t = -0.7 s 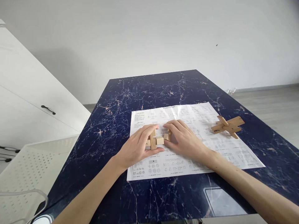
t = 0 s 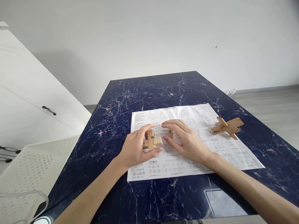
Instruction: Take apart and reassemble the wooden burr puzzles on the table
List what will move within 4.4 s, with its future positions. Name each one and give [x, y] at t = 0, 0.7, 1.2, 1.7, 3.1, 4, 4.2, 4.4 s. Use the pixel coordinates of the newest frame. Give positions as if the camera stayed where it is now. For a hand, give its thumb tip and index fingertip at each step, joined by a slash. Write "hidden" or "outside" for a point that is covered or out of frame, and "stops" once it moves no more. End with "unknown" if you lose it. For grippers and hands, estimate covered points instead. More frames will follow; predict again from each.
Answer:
small pale notched wooden block: [155, 142] [156, 144] [161, 146] [167, 161] [167, 140] [169, 135] [167, 132] [166, 132]
small pale notched wooden block: [151, 140] [154, 142] [155, 143] [161, 164] [167, 167] [156, 143] [155, 142] [154, 141]
left hand: [164, 150]/[154, 127] [164, 153]/[161, 131] [162, 143]/[153, 148] [164, 147]/[150, 157] [174, 161]/[160, 164] [156, 134]/[148, 140] [155, 134]/[148, 135] [164, 145]/[155, 131]
right hand: [166, 137]/[161, 129] [161, 146]/[163, 146] [164, 142]/[165, 145] [165, 148]/[179, 157] [164, 133]/[178, 146] [175, 128]/[187, 130] [173, 125]/[177, 124] [171, 126]/[170, 126]

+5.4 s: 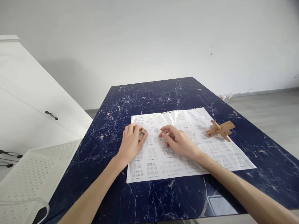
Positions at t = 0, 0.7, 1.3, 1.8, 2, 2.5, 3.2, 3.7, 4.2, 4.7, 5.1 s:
small pale notched wooden block: [143, 131] [127, 125] stops
small pale notched wooden block: [140, 134] [126, 129] stops
small pale notched wooden block: [145, 143] [123, 133] stops
flat slotted wooden slat marked 1: [221, 130] [221, 130] [216, 128] [199, 120] [174, 120] [164, 126] [160, 133] [154, 130] [151, 138] stops
flat slotted wooden slat marked 2: [221, 131] [221, 131] [216, 127] [200, 121] [176, 120] [165, 126] [159, 132] [154, 127] [150, 135] [151, 134] [150, 132]
flat slotted wooden slat marked 3: [221, 129] [221, 129] [213, 131] [197, 119] [173, 121] [163, 128] [160, 131] [154, 126] [149, 133] [150, 133] [148, 130]
left hand: [147, 135]/[144, 132] [151, 139]/[151, 135] [150, 140]/[152, 140] [154, 146]/[157, 136] [152, 142]/[153, 133] [152, 139]/[150, 129] [159, 143]/[156, 148] [145, 130]/[147, 128] [160, 154]/[148, 119] [159, 155]/[150, 122] [159, 150]/[148, 122]
right hand: [163, 134]/[161, 133] [175, 127]/[172, 123] [208, 125]/[213, 119] [195, 112]/[194, 117] [176, 108]/[169, 114] [168, 115]/[157, 120] [165, 122]/[153, 121] [161, 129]/[160, 128] [158, 137]/[159, 136] [158, 135]/[159, 135] [159, 136]/[158, 128]

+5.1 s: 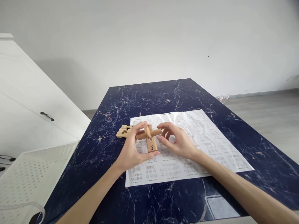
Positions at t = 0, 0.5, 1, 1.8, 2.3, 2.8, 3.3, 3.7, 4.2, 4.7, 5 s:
flat slotted wooden slat marked 1: [150, 139] [152, 141] [152, 141] [147, 136] [145, 133] [148, 136] [148, 136] [153, 141] stops
flat slotted wooden slat marked 2: [149, 134] [151, 136] [151, 135] [146, 131] [143, 129] [146, 132] [147, 132] [152, 137] [152, 138] [151, 140] [149, 135]
flat slotted wooden slat marked 3: [148, 133] [150, 135] [150, 134] [153, 128] [156, 126] [156, 132] stops
left hand: [158, 152]/[148, 124] [160, 157]/[150, 125] [159, 157]/[150, 125] [154, 152]/[145, 121] [153, 144]/[142, 120] [157, 148]/[146, 123] [157, 148]/[146, 123] [161, 154]/[152, 126] [153, 139]/[150, 127] [151, 138]/[151, 129] [146, 133]/[149, 126]
right hand: [158, 138]/[158, 130] [156, 145]/[153, 132] [156, 142]/[153, 139] [158, 138]/[157, 129] [162, 131]/[163, 129] [162, 135]/[162, 133] [161, 134]/[162, 131] [154, 146]/[153, 151] [154, 145]/[160, 154] [153, 145]/[163, 152] [154, 144]/[163, 151]

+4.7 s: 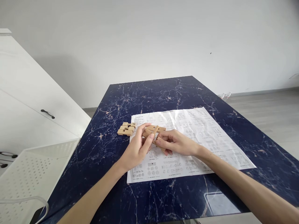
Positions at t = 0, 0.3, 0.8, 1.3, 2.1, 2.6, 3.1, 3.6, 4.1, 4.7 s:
flat slotted wooden slat marked 1: [155, 138] [155, 137] [157, 140] [158, 140] [157, 139] [156, 140] [166, 120] [160, 124] [156, 130] [162, 132]
flat slotted wooden slat marked 2: [152, 137] [151, 132] [148, 134] [147, 132] [145, 131] [138, 127] [152, 142] [153, 143] [154, 142] [159, 147]
flat slotted wooden slat marked 3: [157, 129] [157, 129] [157, 129] [157, 129] [157, 129] [157, 129] [157, 129] [157, 129] [156, 136] [161, 140]
left hand: [153, 135]/[152, 126] [148, 130]/[150, 124] [154, 133]/[155, 137] [152, 130]/[148, 140] [150, 129]/[147, 139] [138, 124]/[140, 136] [158, 143]/[152, 142] [160, 144]/[153, 148] [158, 142]/[154, 138] [160, 147]/[163, 130]
right hand: [155, 142]/[165, 149] [155, 141]/[164, 148] [155, 145]/[166, 151] [154, 142]/[168, 147] [155, 141]/[169, 145] [158, 141]/[171, 145] [167, 121]/[169, 125] [165, 124]/[164, 127] [162, 128]/[157, 128] [162, 126]/[157, 128]

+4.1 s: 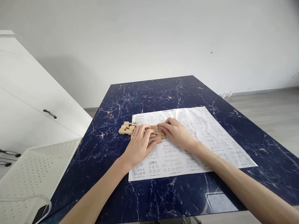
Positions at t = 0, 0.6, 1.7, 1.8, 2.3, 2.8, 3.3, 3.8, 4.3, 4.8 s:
flat slotted wooden slat marked 1: [157, 129] [165, 130] [135, 138] [132, 138] stops
flat slotted wooden slat marked 2: [155, 140] [161, 144] [128, 155] [125, 156] stops
flat slotted wooden slat marked 3: [156, 134] [162, 138] [130, 146] [126, 147] stops
left hand: [159, 141]/[155, 136] [161, 145]/[163, 129] [143, 153]/[144, 135] [151, 147]/[154, 136] [164, 139]/[165, 144] [164, 140]/[166, 145] stops
right hand: [163, 127]/[157, 127] [163, 125]/[158, 127] [162, 129]/[158, 128] [163, 129]/[159, 129] [165, 131]/[160, 133] stops

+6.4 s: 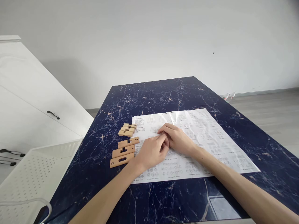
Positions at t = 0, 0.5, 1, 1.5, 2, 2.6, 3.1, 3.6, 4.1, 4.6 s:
small pale notched wooden block: [129, 126] [129, 126] [129, 126] [131, 126] [153, 128] [164, 138] [166, 140] [168, 141] [167, 139] [171, 129]
small pale notched wooden block: [128, 129] [128, 129] [135, 130] [143, 130] [151, 131] [162, 142] stops
small pale notched wooden block: [125, 133] [125, 133] hidden hidden hidden [164, 149] [156, 143] [159, 135] [157, 133] [154, 126]
left hand: [164, 145]/[166, 149] [154, 134]/[157, 133] [139, 127]/[126, 119] [135, 127]/[127, 127] [158, 133]/[153, 125] [174, 153]/[166, 134] [165, 155]/[158, 137] [163, 148]/[163, 126] [161, 147]/[162, 124] [160, 133]/[159, 119]
right hand: [165, 135]/[158, 135] [164, 133]/[159, 136] [163, 133]/[158, 136] [163, 134]/[158, 136] [165, 128]/[161, 129] [166, 127]/[164, 128] [165, 149]/[158, 130] [166, 153]/[158, 133] [166, 153]/[158, 133] [170, 130]/[168, 126]

